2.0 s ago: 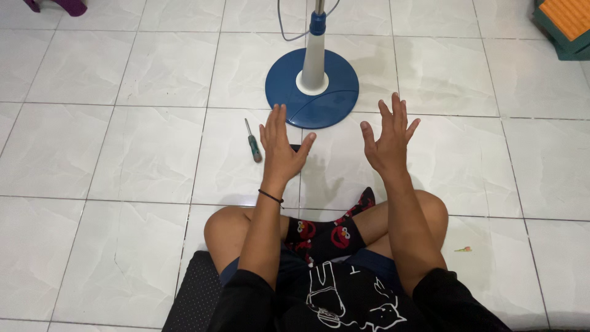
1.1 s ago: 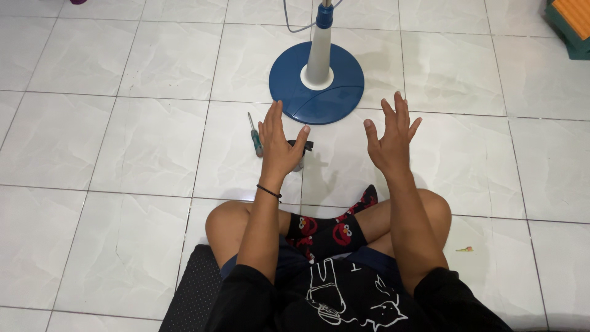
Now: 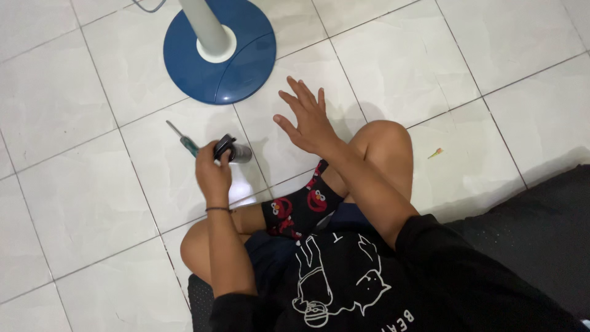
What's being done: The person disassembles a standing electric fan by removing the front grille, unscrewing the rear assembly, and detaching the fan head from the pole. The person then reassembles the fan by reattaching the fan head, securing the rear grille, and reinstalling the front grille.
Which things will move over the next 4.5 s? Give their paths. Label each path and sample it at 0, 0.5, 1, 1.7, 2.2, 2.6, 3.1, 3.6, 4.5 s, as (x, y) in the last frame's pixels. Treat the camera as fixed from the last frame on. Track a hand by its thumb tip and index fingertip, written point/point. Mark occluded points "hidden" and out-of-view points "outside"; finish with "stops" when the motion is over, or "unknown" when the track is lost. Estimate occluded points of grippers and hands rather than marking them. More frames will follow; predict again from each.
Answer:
black-topped spray bottle: (233, 151) (165, 194) (127, 236) (145, 225) stops
yellow and gray cloth: hidden outside outside outside outside outside (306, 102) (334, 100) (335, 114)
left hand: (228, 151)/(218, 142) (184, 181)/(168, 176) (160, 194)/(146, 191) outside outside (143, 282)/(133, 277) (281, 117)/(275, 113) (266, 102)/(258, 96) (153, 7)/outside
right hand: (278, 118)/(282, 93) (274, 126)/(272, 108) (237, 155)/(243, 135) (235, 164)/(234, 148) (186, 192)/(180, 175) (170, 253)/(139, 229) (316, 83)/(314, 74) (339, 83)/(340, 65) outside

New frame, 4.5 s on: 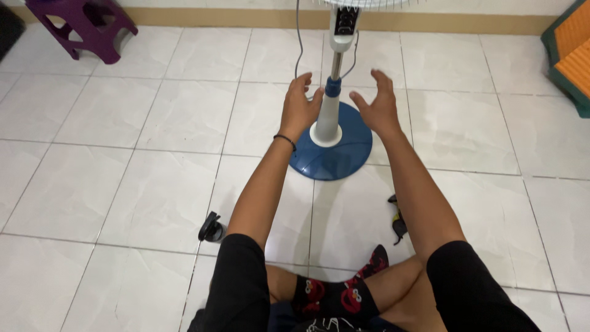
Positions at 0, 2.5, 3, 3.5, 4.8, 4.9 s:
blue and white standing fan: (332, 92) (347, 58) (359, 43) (412, 35) (359, 153) (358, 157)
left hand: (322, 90)/(309, 74) outside unknown
right hand: (352, 95)/(374, 70) (328, 88)/(348, 75) (343, 82)/(349, 76) (415, 91)/(418, 88) (425, 174)/(423, 169) (423, 177)/(420, 172)

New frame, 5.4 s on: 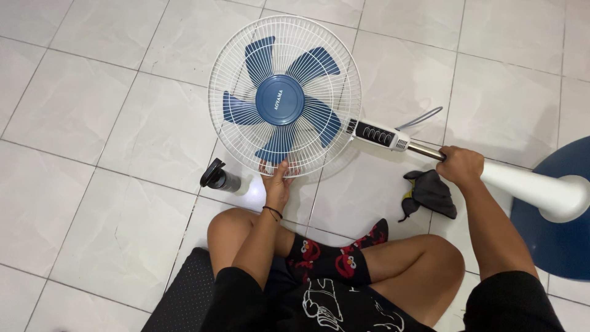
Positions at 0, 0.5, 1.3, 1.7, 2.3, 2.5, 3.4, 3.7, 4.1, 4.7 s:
blue and white standing fan: (373, 135) (372, 135) (364, 135) (367, 133) (370, 133) (370, 132) (362, 149) (362, 150) (360, 153) (368, 153)
green-handled screwdriver: (280, 147) (280, 147) (280, 147) (280, 147) (270, 168) (274, 187) (314, 201) (314, 202) (327, 201) (345, 196)
left hand: (286, 163)/(266, 156) (289, 162)/(271, 155) (291, 163)/(271, 157) (278, 174)/(264, 164) (277, 178)/(273, 177) (286, 195)/(285, 200) (310, 224)/(309, 210) (310, 225)/(310, 211) (325, 224)/(321, 212) (343, 222)/(340, 208)
right hand: (445, 164)/(441, 154) (445, 164)/(439, 155) (370, 154)/(375, 127) (371, 150)/(376, 125) (370, 151)/(381, 122) (370, 148)/(382, 122) (370, 163)/(373, 139) (370, 164)/(373, 141) (368, 170)/(372, 145) (346, 213)/(340, 201)

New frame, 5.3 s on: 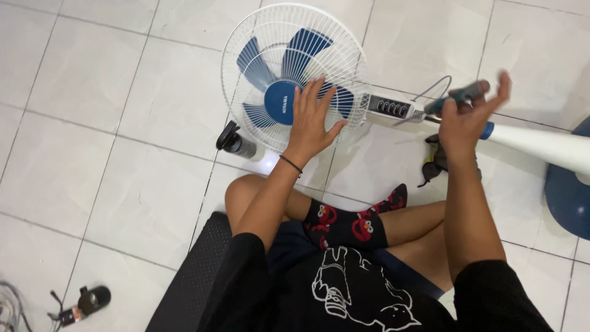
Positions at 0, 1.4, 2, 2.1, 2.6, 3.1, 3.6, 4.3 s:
green-handled screwdriver: (442, 103) (422, 121) (402, 121) (401, 122) (400, 117) (355, 158) (380, 186) (337, 159)
left hand: (345, 121)/(336, 86) (399, 139)/(396, 142) (384, 149)/(379, 152) (382, 149)/(379, 152) (381, 145)/(377, 151) (345, 147)/(351, 126) (381, 199)/(365, 181) (348, 167)/(342, 156)
right hand: (449, 103)/(491, 78) (449, 96)/(445, 85) (403, 112)/(394, 114) (400, 111)/(392, 115) (398, 102)/(390, 108) (348, 168)/(349, 147) (389, 187)/(389, 178) (423, 148)/(421, 141)

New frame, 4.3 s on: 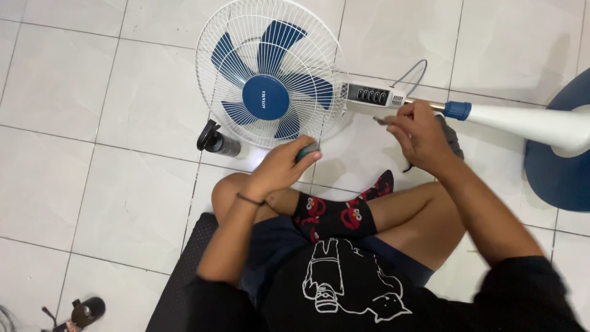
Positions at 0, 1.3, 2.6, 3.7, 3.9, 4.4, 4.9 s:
green-handled screwdriver: (309, 150) (347, 160) (357, 150) (373, 73) stops
left hand: (319, 158)/(314, 147) (356, 171)/(353, 150) (354, 145)/(355, 138) (345, 126)/(344, 121) stops
right hand: (392, 133)/(390, 127) (389, 145)/(387, 141) (360, 165)/(363, 149) (374, 49)/(384, 63) (369, 49)/(380, 61) stops

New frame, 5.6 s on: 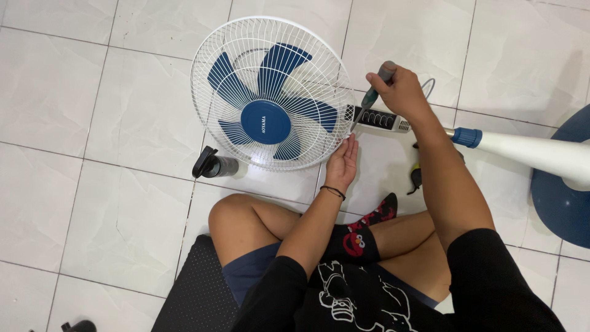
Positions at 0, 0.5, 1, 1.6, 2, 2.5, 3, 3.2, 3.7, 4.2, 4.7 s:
right hand: (368, 75)/(380, 85) (371, 81)/(376, 61) (372, 80)/(377, 57) (373, 79)/(373, 62) (372, 73)/(389, 61) (370, 88)/(377, 67) (365, 79)/(383, 62) (369, 83)/(377, 65) (359, 78)/(373, 60) (361, 83)/(376, 70) (365, 88)/(371, 72)

